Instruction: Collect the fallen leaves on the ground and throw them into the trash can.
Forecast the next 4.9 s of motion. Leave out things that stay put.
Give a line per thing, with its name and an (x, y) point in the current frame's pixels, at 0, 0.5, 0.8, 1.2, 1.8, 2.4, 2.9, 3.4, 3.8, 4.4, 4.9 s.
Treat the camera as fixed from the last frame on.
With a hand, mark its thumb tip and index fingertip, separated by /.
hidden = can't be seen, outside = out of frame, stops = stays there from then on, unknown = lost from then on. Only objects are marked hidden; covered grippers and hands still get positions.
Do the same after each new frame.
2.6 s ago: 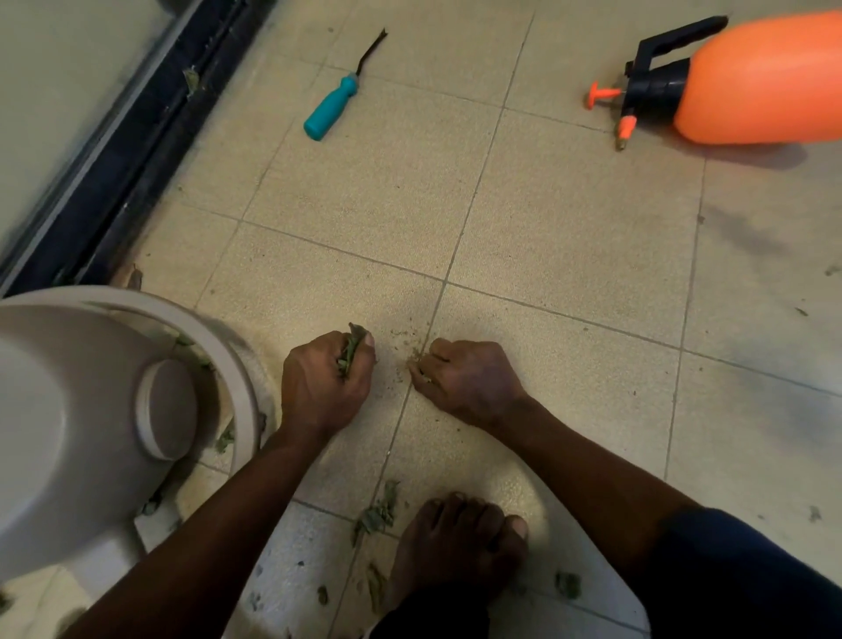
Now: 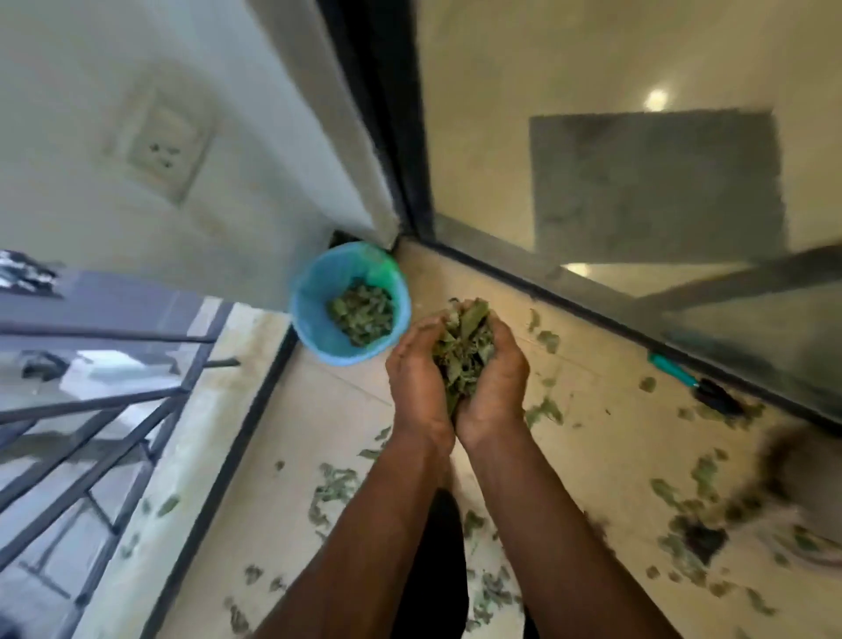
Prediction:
first bunch of dry green leaves: (463, 349) (366, 322) (330, 312) (307, 299) hidden hidden hidden hidden hidden hidden hidden

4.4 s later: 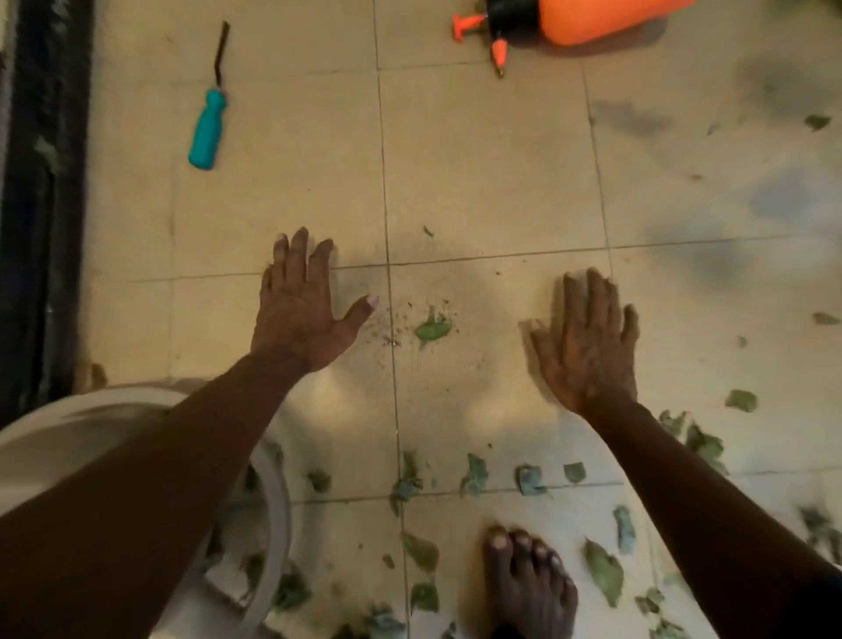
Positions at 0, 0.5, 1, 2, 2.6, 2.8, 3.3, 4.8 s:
second bunch of dry green leaves: (697, 440) (697, 440) (697, 440) (676, 434) (674, 449) (673, 444) (652, 419) (774, 449)
left hand: (372, 296)/(322, 243) (590, 382)/(568, 313) (526, 286)/(484, 220) (620, 323)/(593, 287) (716, 389)/(710, 325) (664, 342)/(652, 276) (660, 331)/(647, 276) (689, 454)/(694, 368)
right hand: (536, 321)/(573, 277) (585, 330)/(609, 288) (609, 348)/(633, 309) (749, 440)/(798, 453) (800, 379)/outside (778, 333)/(840, 315) (647, 441)/(709, 402) (833, 440)/(820, 451)

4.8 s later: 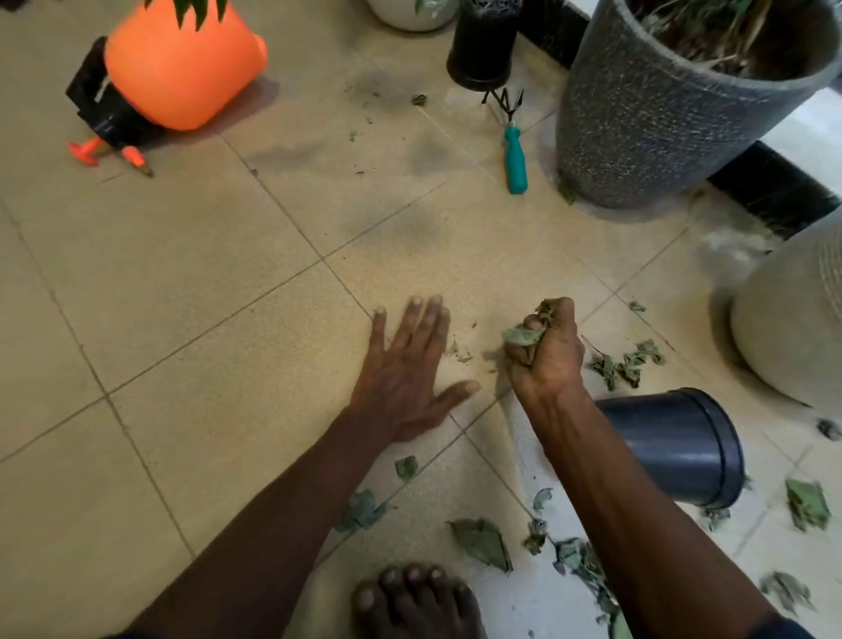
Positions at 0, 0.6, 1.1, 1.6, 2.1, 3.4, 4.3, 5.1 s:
second bunch of dry green leaves: (533, 332) (565, 365) (561, 368) (548, 382) (594, 353) hidden hidden hidden
left hand: (475, 381)/(440, 309) (500, 337)/(434, 301) (507, 396)/(429, 320) (472, 288)/(447, 289) (483, 227)/(477, 248) unknown
right hand: (549, 297)/(543, 311) (579, 334)/(587, 352) (573, 336)/(579, 353) (556, 347)/(566, 365) (608, 323)/(619, 345) unknown

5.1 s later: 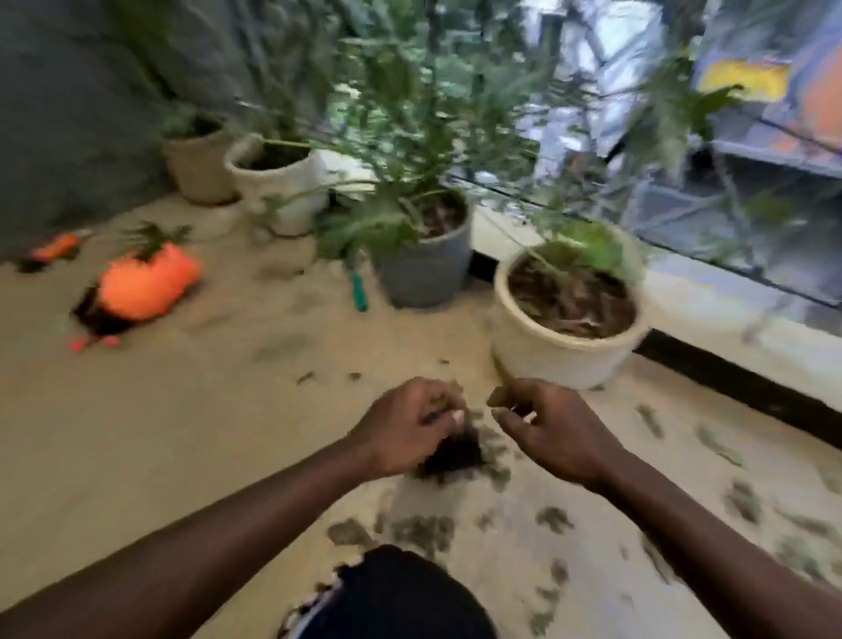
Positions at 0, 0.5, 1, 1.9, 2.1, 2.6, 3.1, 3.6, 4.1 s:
teal-handled hand rake: (358, 287) (358, 287) (358, 287) (358, 287) (358, 287) (358, 287) (356, 279) (325, 265) (311, 269)
left hand: (463, 411)/(468, 404) (182, 428)/(185, 418) (198, 373)/(185, 364) (260, 278)/(242, 263) (279, 279)/(262, 262) (326, 278)/(328, 261) (277, 304)/(272, 286) (312, 333)/(310, 306) (308, 327)/(307, 305)
right hand: (495, 410)/(490, 413) (271, 399)/(275, 398) (268, 366)/(270, 352) (294, 304)/(309, 289) (302, 300)/(313, 287) (314, 293)/(328, 282) (340, 292)/(357, 276) (339, 280)/(336, 253) (331, 291)/(349, 275)

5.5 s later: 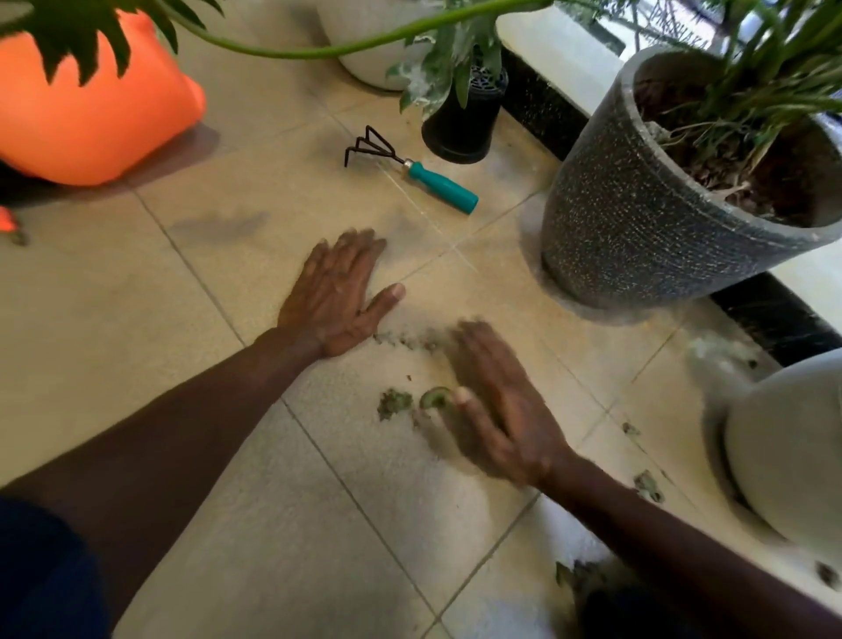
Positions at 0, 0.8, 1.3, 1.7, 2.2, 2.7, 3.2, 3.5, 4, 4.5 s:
third bunch of dry green leaves: (418, 401) (414, 409) (412, 414) (412, 414) (412, 414) (412, 414) (483, 478) (532, 522) (503, 568) (556, 604)
empty black plastic pot: (618, 614) (618, 614) (618, 614) (618, 614) (627, 423) (510, 277) stops
left hand: (399, 285)/(381, 239) (440, 421)/(420, 343) (381, 416)/(342, 337) (412, 455)/(399, 374) (411, 453)/(400, 380) (413, 449)/(390, 364) (516, 511)/(485, 404) (508, 583)/(490, 462) (469, 633)/(470, 493) outside/(559, 508)
right hand: (460, 383)/(464, 324) (376, 448)/(406, 367) (409, 450)/(471, 374) (560, 443)/(587, 418) (611, 373)/(608, 347) (571, 332)/(601, 281) (557, 484)/(593, 432) (552, 504)/(585, 447) (701, 621)/(756, 626) (623, 616)/(632, 559)

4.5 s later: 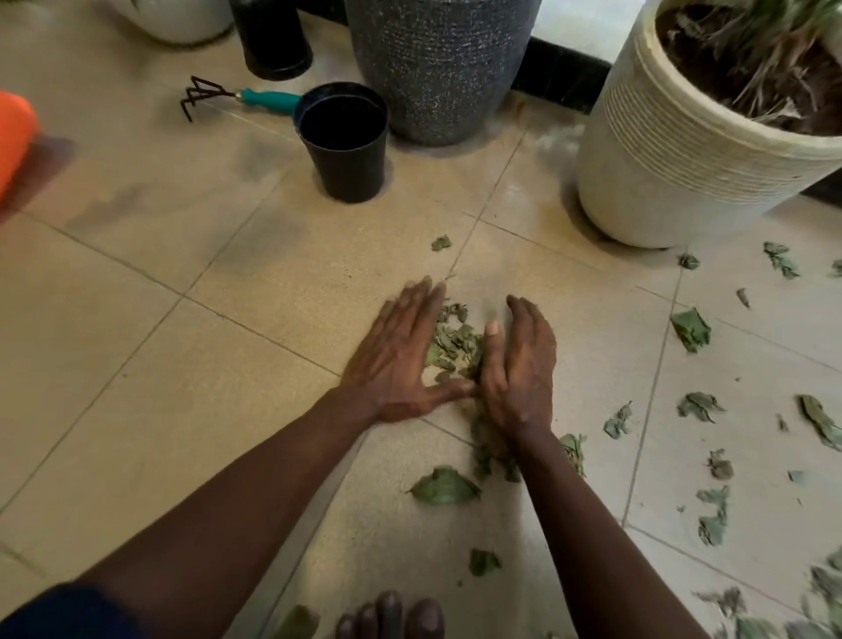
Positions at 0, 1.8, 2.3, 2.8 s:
third bunch of dry green leaves: (455, 345) hidden hidden (635, 392)
left hand: (474, 385)/(439, 286) (390, 330)/(349, 277) unknown
right hand: (495, 324)/(509, 299) (441, 370)/(419, 344) unknown

